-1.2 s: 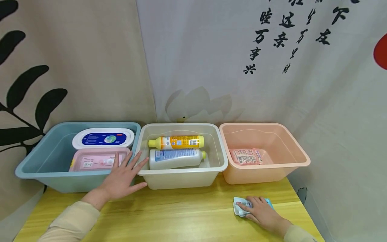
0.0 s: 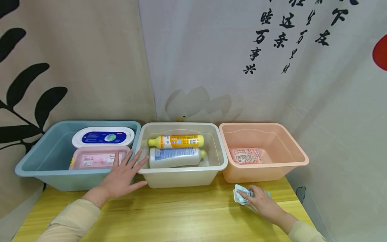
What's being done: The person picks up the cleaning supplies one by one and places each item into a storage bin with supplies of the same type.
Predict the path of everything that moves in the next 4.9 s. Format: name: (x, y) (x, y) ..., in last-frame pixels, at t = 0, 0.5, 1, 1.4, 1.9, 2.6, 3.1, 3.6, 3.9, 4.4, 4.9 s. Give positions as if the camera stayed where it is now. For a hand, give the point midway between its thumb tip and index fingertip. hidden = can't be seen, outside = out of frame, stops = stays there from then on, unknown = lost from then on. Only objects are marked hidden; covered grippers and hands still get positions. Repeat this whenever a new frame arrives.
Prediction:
light blue refill pouch: (250, 195) (253, 194) (254, 185) (257, 171) (261, 151) (258, 138) (255, 134) (252, 135) (252, 136) stops
right hand: (237, 197) (239, 196) (241, 188) (246, 175) (248, 154) (244, 140) (242, 134) (239, 136) (239, 137) stops

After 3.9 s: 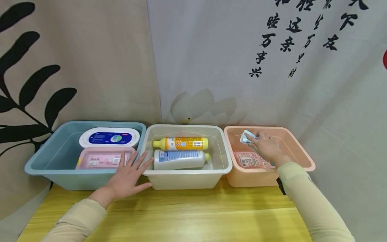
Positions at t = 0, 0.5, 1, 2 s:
light blue refill pouch: (257, 140) (256, 140) (254, 139) (249, 162)

